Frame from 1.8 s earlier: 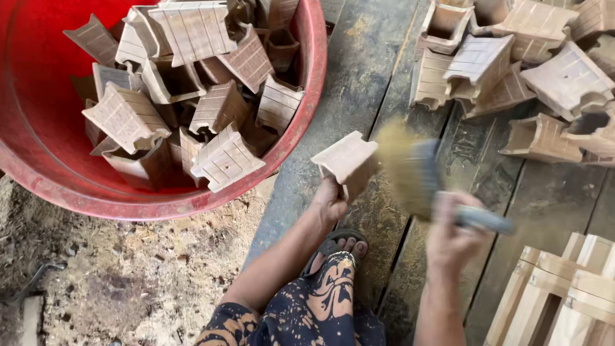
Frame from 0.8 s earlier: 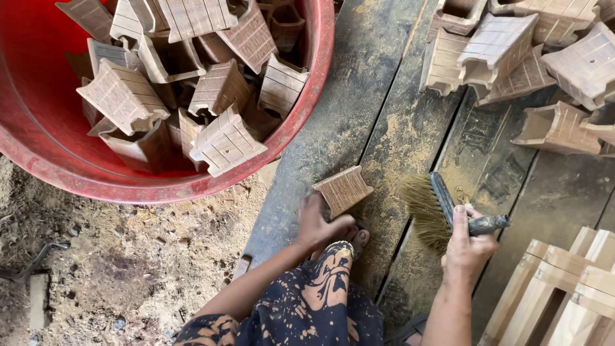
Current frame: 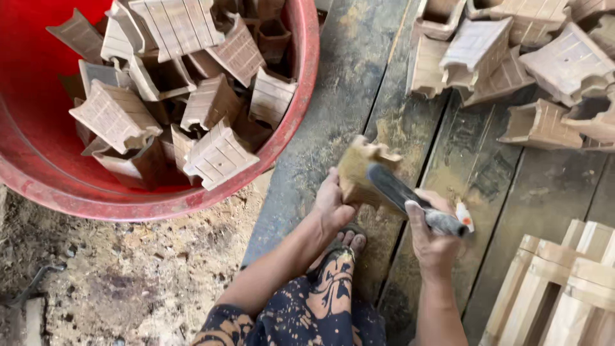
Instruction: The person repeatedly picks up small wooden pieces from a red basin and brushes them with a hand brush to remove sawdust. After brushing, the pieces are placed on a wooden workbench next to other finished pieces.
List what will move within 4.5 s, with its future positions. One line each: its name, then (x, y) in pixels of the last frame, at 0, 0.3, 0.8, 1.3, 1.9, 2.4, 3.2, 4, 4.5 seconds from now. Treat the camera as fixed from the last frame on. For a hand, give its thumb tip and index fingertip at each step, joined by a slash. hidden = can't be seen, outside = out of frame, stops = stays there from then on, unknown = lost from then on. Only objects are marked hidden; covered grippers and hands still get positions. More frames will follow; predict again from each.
hand brush with blue handle: (394, 190) (417, 193) (447, 201) (417, 177) (425, 186) (412, 199) (479, 165) (441, 204) (407, 177)
grooved hollow wooden holder: (367, 173) (355, 165) (355, 162) (384, 187) (356, 189) (352, 178) (367, 187) (334, 165) (353, 175)
left hand: (333, 167)/(356, 168) (328, 162)/(349, 161) (328, 152)/(346, 155) (367, 155)/(356, 144) (347, 181)/(362, 168) (351, 192)/(348, 138) (355, 216)/(353, 140) (350, 175)/(324, 153) (346, 171)/(348, 178)
right hand: (404, 197)/(416, 193) (424, 205)/(435, 197) (455, 206)/(463, 210) (419, 193)/(417, 193) (442, 202)/(449, 199) (439, 206)/(435, 200) (499, 165)/(493, 181) (460, 212)/(461, 211) (416, 186)/(422, 185)

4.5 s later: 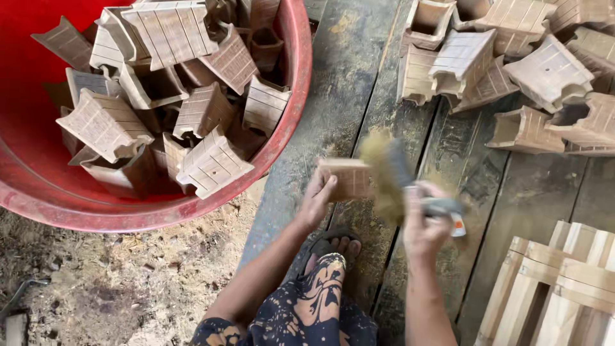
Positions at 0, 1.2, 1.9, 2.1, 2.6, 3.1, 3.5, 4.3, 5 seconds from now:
hand brush with blue handle: (400, 181) (425, 210) (448, 217) (453, 223) (455, 229) (477, 246) (422, 172) (404, 183) (422, 193)
grooved hollow wooden holder: (346, 180) (297, 127) (132, 63) (69, 38) stops
grooved hollow wooden holder: (462, 62) (462, 62) (462, 62) (462, 62) (461, 62) (448, 92) (365, 143) (355, 149) (349, 204)
left hand: (340, 176)/(342, 183) (246, 141)/(258, 129) (14, 22)/outside outside (436, 76)/(440, 85) (420, 90)/(423, 94) (350, 145)/(353, 149) (358, 182)/(358, 180) (347, 216)/(339, 212)
right hand: (408, 189)/(414, 188) (436, 208)/(439, 209) (465, 221)/(457, 226) (472, 226)/(472, 230) (480, 232)/(473, 242) (499, 252)/(499, 253) (431, 189)/(442, 184) (418, 194)/(426, 192) (438, 195)/(442, 194)

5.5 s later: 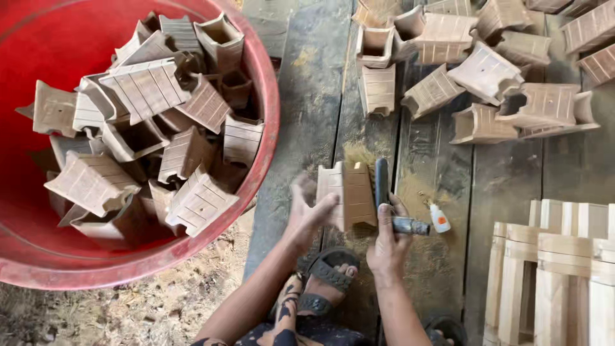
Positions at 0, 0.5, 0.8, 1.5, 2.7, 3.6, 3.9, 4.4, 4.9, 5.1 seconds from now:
hand brush with blue handle: (381, 197) (388, 194) (380, 198) (411, 193) (416, 201) (368, 208) (361, 202) (413, 188) (366, 202) (414, 189)
grooved hollow wooden holder: (345, 196) (321, 189) (325, 195) (319, 199) (311, 199) (321, 199) (321, 193) (313, 191) (318, 196) (316, 196)
left hand: (343, 198)/(307, 175) (304, 184)/(317, 184) (313, 188)/(321, 184) (308, 200)/(315, 186) (296, 186)/(312, 164) (316, 197)/(309, 174) (324, 222)/(312, 167) (301, 197)/(310, 167) (303, 182)/(311, 172) (309, 193)/(315, 185)
right hand: (379, 205)/(387, 194) (393, 205)/(398, 201) (391, 201)/(395, 200) (414, 195)/(422, 193) (438, 204)/(433, 198) (378, 212)/(381, 209) (383, 209)/(382, 198) (440, 198)/(431, 195) (374, 207)/(376, 201) (394, 201)/(396, 200)

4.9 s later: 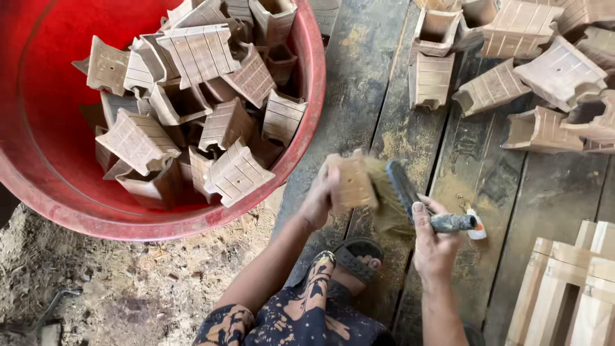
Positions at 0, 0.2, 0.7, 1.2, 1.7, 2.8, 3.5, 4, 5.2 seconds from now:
hand brush with blue handle: (404, 197) (460, 190) (447, 189) (485, 190) (423, 194) (474, 189) (448, 208) (453, 206) (497, 209)
grooved hollow wooden holder: (353, 184) (350, 184) (346, 177) (343, 171) (357, 171) (345, 168) (101, 35) (146, 17) (146, 17)
grooved hollow wooden holder: (431, 81) (431, 81) (431, 81) (431, 81) (431, 81) (431, 81) (431, 81) (431, 81) (402, 153)
left hand: (341, 168)/(348, 159) (344, 180)/(350, 172) (327, 158)/(349, 166) (313, 154)/(343, 156) (330, 161)/(355, 160) (317, 155)/(343, 157) (33, 42)/(97, 15) (388, 46)/(390, 45) (390, 151)/(395, 147)
right hand: (411, 203)/(413, 197) (436, 200)/(438, 198) (460, 195)/(465, 195) (510, 203)/(504, 207) (442, 207)/(442, 202) (494, 208)/(487, 223) (469, 208)/(467, 212) (476, 208)/(475, 210) (514, 225)/(512, 222)

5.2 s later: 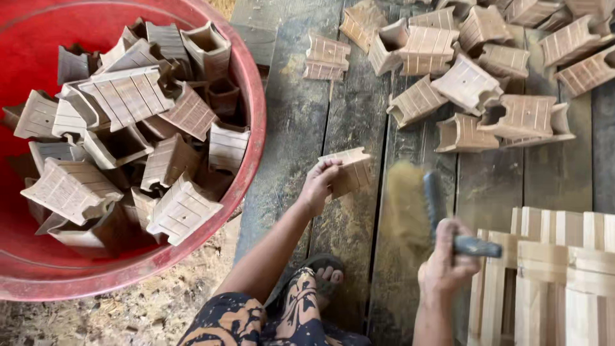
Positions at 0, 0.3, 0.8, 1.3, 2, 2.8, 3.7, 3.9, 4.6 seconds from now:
hand brush with blue handle: (430, 213) (390, 197) (384, 191) (375, 194) (385, 208) (388, 190) (386, 187) (381, 194) (370, 213)
grooved hollow wooden holder: (347, 171) (333, 170) (312, 162) (319, 170) (311, 169) (317, 173) (324, 169) (323, 171) (325, 167)
left hand: (336, 171)/(340, 166) (323, 171)/(317, 158) (312, 171)/(282, 153) (325, 190)/(306, 169) (310, 196)/(301, 176) (313, 174)/(322, 169) (295, 172)/(323, 164) (298, 172)/(327, 163) (294, 177)/(334, 171)
right hand: (445, 227)/(443, 224) (399, 207)/(404, 204) (389, 202)/(392, 199) (377, 193)/(388, 192) (389, 213)/(402, 228) (396, 192)/(400, 195) (395, 197)/(395, 200) (396, 202)/(400, 207) (380, 213)/(388, 217)

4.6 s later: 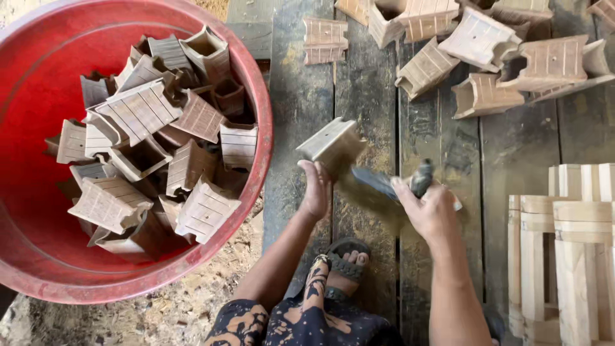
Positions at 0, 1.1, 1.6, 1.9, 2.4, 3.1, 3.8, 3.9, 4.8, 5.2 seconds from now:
hand brush with blue handle: (384, 187) (430, 158) (411, 182) (399, 169) (377, 182) (405, 165) (380, 184) (399, 189) (410, 195) (410, 184)
grooved hollow wooden holder: (332, 147) (318, 145) (322, 144) (331, 156) (337, 159) (319, 163) (333, 148) (322, 153) (308, 159) (312, 155)
left hand: (301, 161)/(341, 150) (316, 154)/(330, 152) (297, 152)/(319, 146) (308, 162)/(322, 158) (311, 163)/(324, 162) (299, 163)/(309, 168) (311, 153)/(324, 154) (312, 153)/(320, 155) (303, 163)/(303, 161) (310, 161)/(313, 158)
right hand: (394, 186)/(403, 190) (438, 168)/(445, 165) (417, 181)/(422, 185) (404, 180)/(413, 176) (398, 187)/(403, 186) (417, 175)/(417, 172) (394, 191)/(399, 189) (406, 189)/(412, 189) (424, 190)/(429, 193) (422, 186)/(424, 187)

